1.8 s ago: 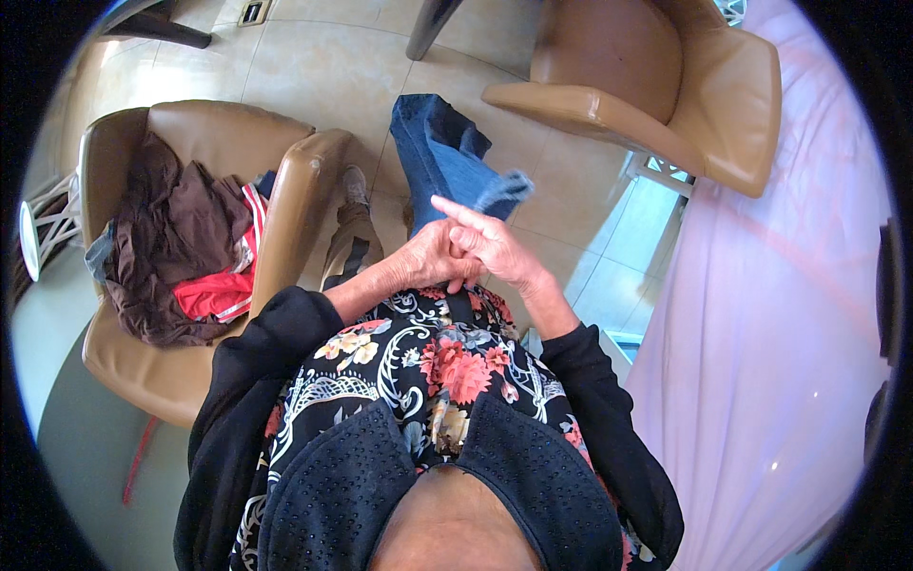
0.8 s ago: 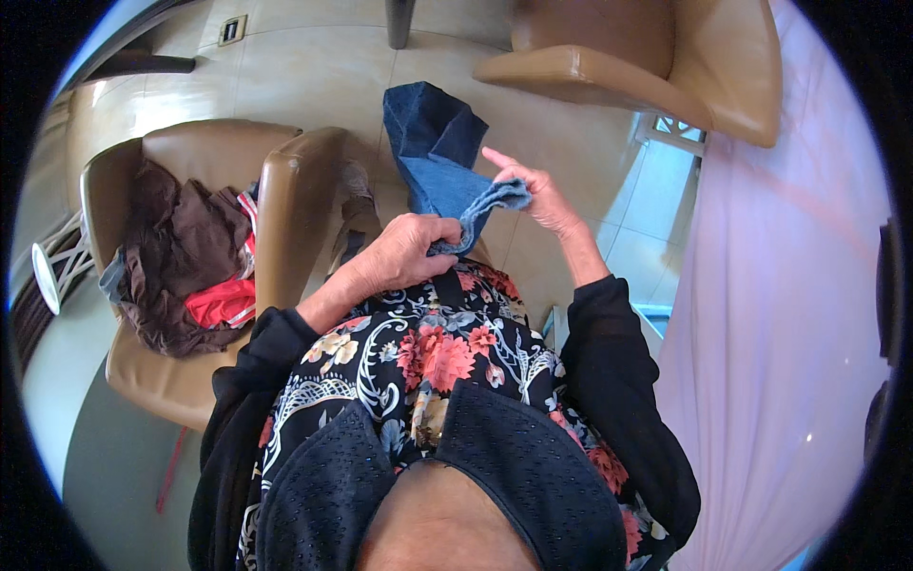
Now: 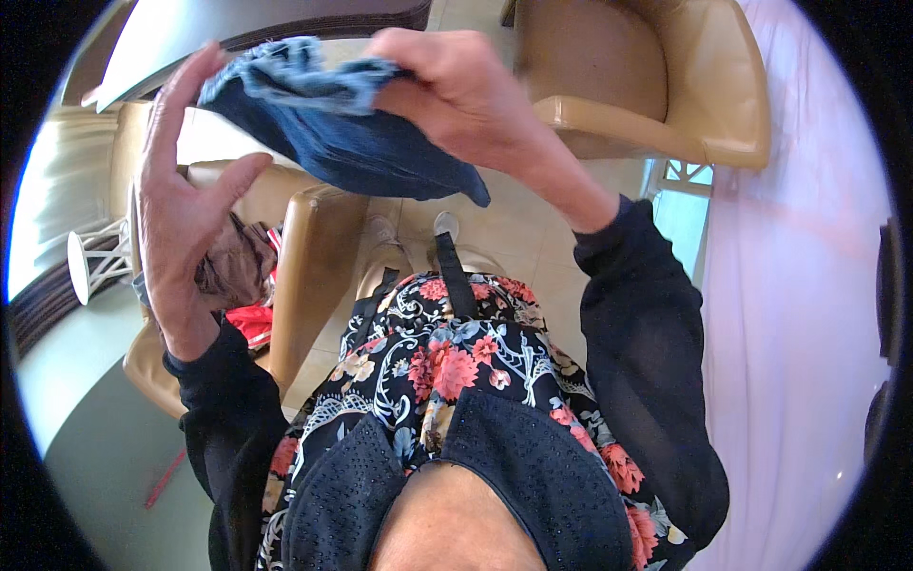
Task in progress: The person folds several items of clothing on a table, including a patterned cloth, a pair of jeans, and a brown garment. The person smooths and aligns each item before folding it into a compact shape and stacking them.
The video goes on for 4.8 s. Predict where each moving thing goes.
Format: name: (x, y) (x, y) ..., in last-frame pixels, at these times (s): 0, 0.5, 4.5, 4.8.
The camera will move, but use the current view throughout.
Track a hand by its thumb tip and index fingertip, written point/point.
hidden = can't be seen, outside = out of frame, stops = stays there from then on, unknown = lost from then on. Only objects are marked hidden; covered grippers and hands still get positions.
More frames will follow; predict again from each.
blue denim jeans: (342, 136) (359, 156) (303, 317) (283, 286)
left hand: (258, 144)/(223, 50) (309, 100)/(313, 31) unknown
right hand: (357, 103)/(363, 81) (284, 108)/(290, 79) (364, 196)/(353, 195) (473, 201)/(465, 201)

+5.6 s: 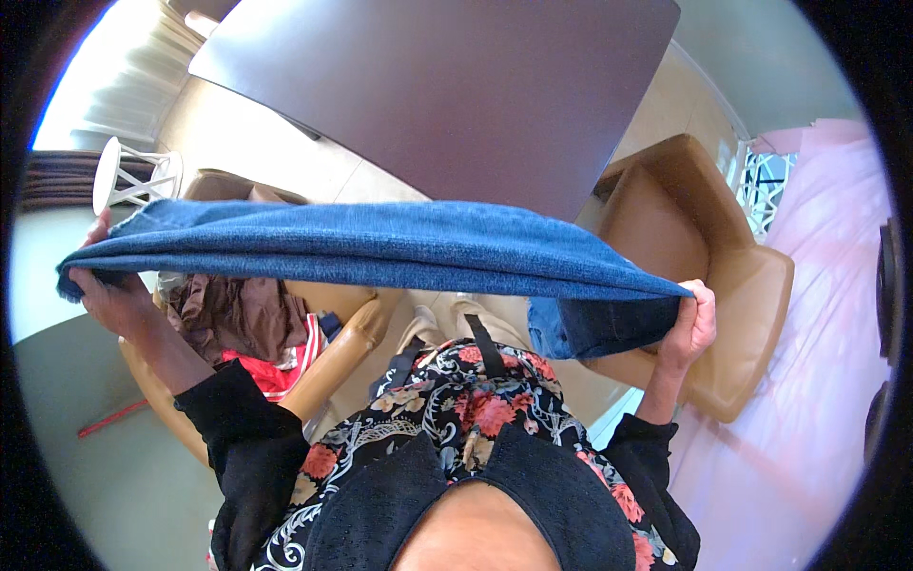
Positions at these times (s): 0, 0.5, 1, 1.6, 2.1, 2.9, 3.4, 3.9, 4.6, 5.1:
blue denim jeans: (442, 250) (415, 234) (450, 147) (441, 168) (451, 172) (498, 171) (525, 190) (517, 196) (616, 223) (618, 208)
left hand: (72, 273)/(92, 228) (99, 190)/(110, 194) (216, 35)/(194, 32) (307, 110)/(279, 78) (250, 96)/(211, 89) (215, 70)/(197, 82) (354, 94)/(348, 59) (329, 81)/(321, 41) (478, 179)/(484, 132) (475, 181)/(478, 137)
right hand: (686, 292)/(680, 291) (692, 258)/(689, 254) (614, 142)/(612, 145) (631, 158)/(635, 158) (610, 153)/(615, 152) (597, 116)/(599, 113) (569, 106)/(575, 111) (700, 229)/(714, 221) (706, 330)/(704, 341) (773, 292)/(770, 284)

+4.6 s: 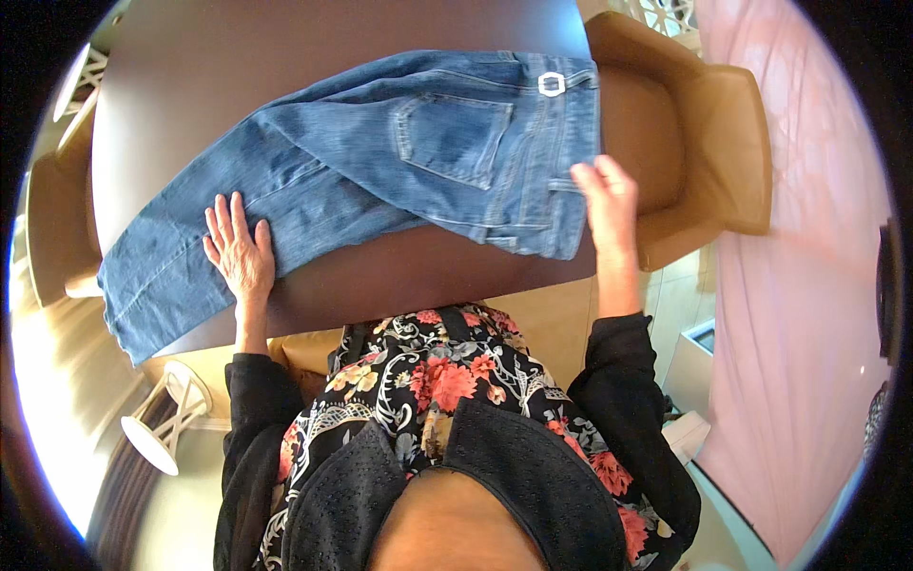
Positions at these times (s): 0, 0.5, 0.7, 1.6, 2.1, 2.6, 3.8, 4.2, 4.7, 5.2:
blue denim jeans: (357, 164) (338, 159) (352, 161) (377, 151) (395, 148) (387, 160) (362, 156) (362, 140) (379, 118) (385, 125)
left hand: (260, 221)/(234, 194) (260, 225)/(235, 200) (252, 182)/(243, 156) (377, 111)/(376, 65) (433, 75)/(429, 62) (425, 57)/(414, 55) (433, 80)/(428, 37) (464, 175)/(478, 132) (458, 144)/(467, 117) (510, 129)/(519, 95)
right hand: (573, 169)/(581, 182) (639, 69)/(630, 62) (642, 76)/(638, 69) (491, 78)/(492, 34) (556, 73)/(547, 65) (528, 49)/(537, 50) (506, 126)/(500, 92) (520, 202)/(520, 189) (518, 180)/(519, 156) (523, 158)/(521, 142)

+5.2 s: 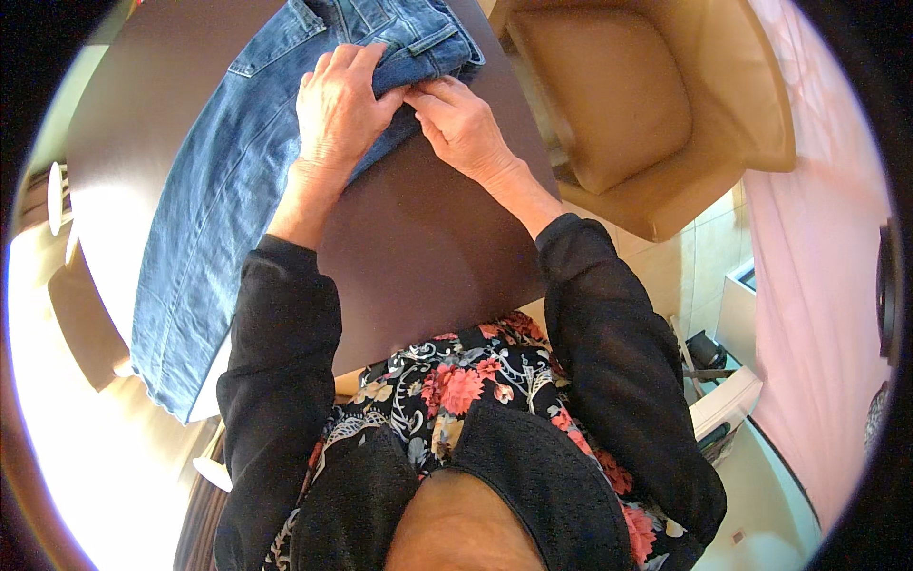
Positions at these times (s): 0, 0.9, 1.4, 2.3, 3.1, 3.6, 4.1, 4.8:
blue denim jeans: (257, 150) (259, 150) (240, 179) (229, 215) (242, 223) (223, 258) (203, 280) (246, 240)
left hand: (393, 85)/(383, 46) (412, 80)/(392, 62) (406, 114)/(408, 83) (333, 140)/(289, 113) (172, 293)/(151, 292) (168, 293)/(147, 296) (162, 319)/(143, 314) (173, 322)/(152, 314)
right hand: (420, 109)/(407, 94) (421, 73)/(422, 76) (438, 41)/(436, 49) (364, 65)/(362, 25) (424, 95)/(416, 52) (447, 76)/(439, 41) (290, 136)/(277, 102) (293, 134)/(274, 105)

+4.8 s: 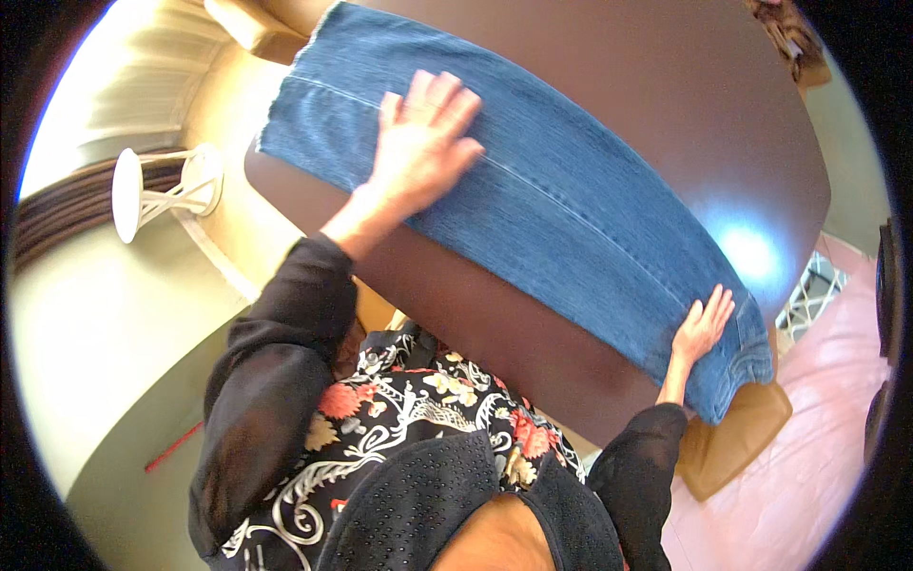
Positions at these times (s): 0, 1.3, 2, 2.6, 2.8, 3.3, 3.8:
blue denim jeans: (549, 193) (602, 229) (654, 267) (657, 277) (664, 275) (699, 301) (696, 298)
left hand: (473, 145)/(473, 95) (328, 12)/(315, 12) (566, 117)/(590, 102) (580, 160)/(602, 123) (579, 154)/(601, 118) (716, 311)/(735, 304) (705, 316)/(728, 302)
right hand: (700, 300)/(721, 285) (690, 281)/(718, 286) (696, 286)/(725, 290) (726, 308)/(745, 307) (729, 307)/(748, 308) (752, 336)/(771, 334) (749, 326)/(752, 323)

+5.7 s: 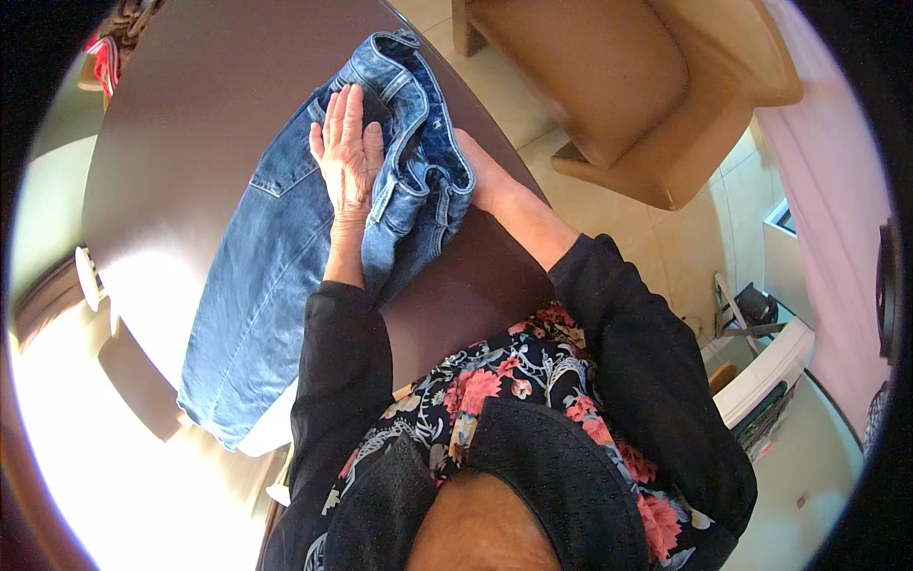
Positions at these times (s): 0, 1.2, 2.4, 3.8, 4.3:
blue denim jeans: (292, 243) (295, 253) (291, 252) (243, 340) (245, 342)
left hand: (376, 121)/(355, 86) (376, 206)/(358, 182) (424, 238)/(394, 185) (246, 307)/(277, 252) (287, 322)/(260, 298)
right hand: (407, 148)/(394, 142) (409, 128)/(396, 128) (417, 125)/(401, 109) (227, 260)/(213, 186) (263, 301)/(246, 281)

